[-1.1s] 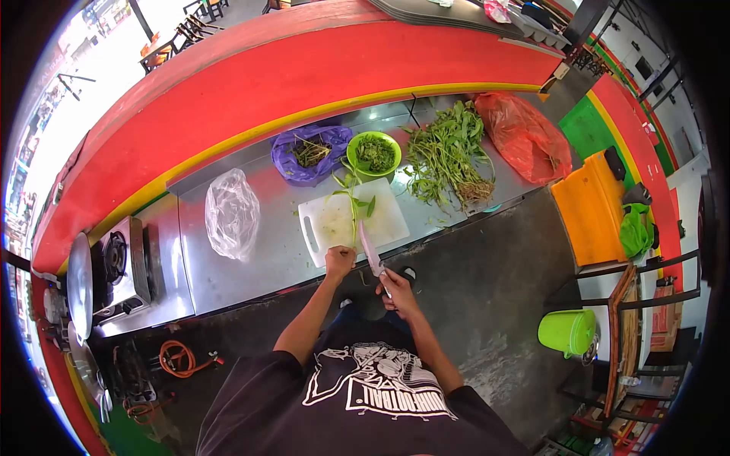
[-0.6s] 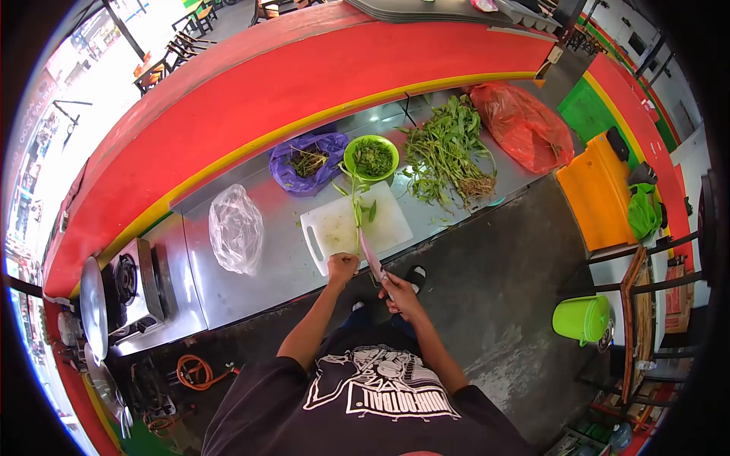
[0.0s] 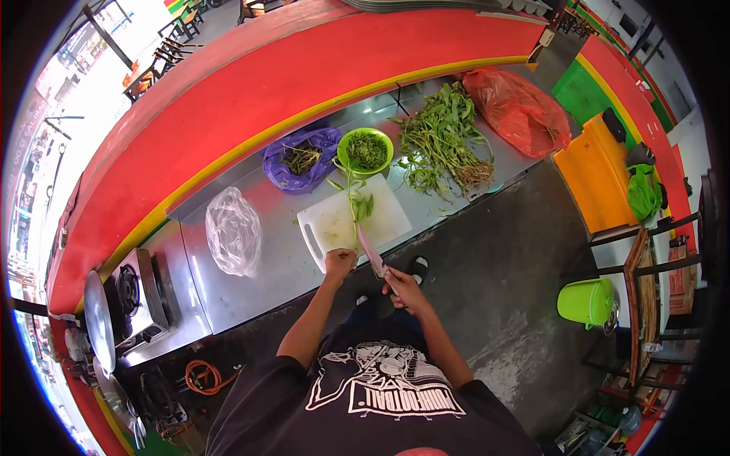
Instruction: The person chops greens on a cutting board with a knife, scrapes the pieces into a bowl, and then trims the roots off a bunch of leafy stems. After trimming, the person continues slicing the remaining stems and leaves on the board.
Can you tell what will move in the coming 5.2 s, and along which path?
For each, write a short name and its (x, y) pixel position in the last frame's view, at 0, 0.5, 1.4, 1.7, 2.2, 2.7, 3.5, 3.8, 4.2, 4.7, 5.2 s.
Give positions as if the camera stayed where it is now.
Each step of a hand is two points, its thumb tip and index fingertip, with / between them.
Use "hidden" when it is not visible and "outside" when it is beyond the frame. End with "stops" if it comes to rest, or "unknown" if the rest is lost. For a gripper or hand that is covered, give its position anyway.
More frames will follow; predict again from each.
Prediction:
long leafy green stem: (354, 209) (352, 211) (343, 210) (344, 217) (346, 220) (346, 225) (345, 227) (347, 225) stops
left hand: (356, 248)/(355, 251) (354, 252)/(355, 251) (337, 255)/(334, 259) (341, 264)/(338, 268) (346, 266)/(343, 268) (345, 274)/(342, 273) (344, 275)/(340, 273) (345, 271)/(342, 270) (349, 268)/(346, 267) stops

